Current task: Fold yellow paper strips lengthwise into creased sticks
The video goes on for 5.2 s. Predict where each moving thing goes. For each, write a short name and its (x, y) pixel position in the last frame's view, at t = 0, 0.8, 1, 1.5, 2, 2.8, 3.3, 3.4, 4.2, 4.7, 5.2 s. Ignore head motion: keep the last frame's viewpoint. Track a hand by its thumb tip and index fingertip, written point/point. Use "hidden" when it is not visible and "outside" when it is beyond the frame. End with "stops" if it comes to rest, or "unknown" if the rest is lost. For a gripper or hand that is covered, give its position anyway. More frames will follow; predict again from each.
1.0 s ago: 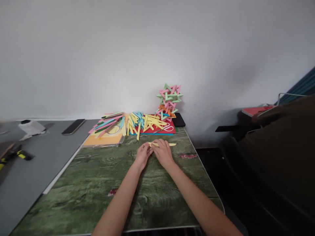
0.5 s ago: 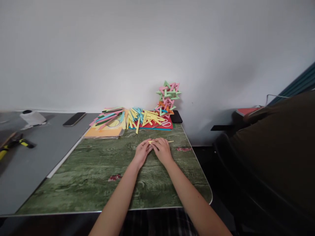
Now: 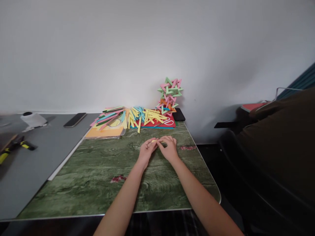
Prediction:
right hand: (157, 142)/(157, 143) (160, 139)/(158, 139) (159, 140)/(158, 140) (159, 142)/(158, 141) (160, 142)/(159, 140) (162, 140)/(161, 139) (164, 138)/(162, 137) (164, 138)/(162, 137) (167, 136)/(165, 136) (168, 136)/(168, 135) (169, 137)/(170, 135)

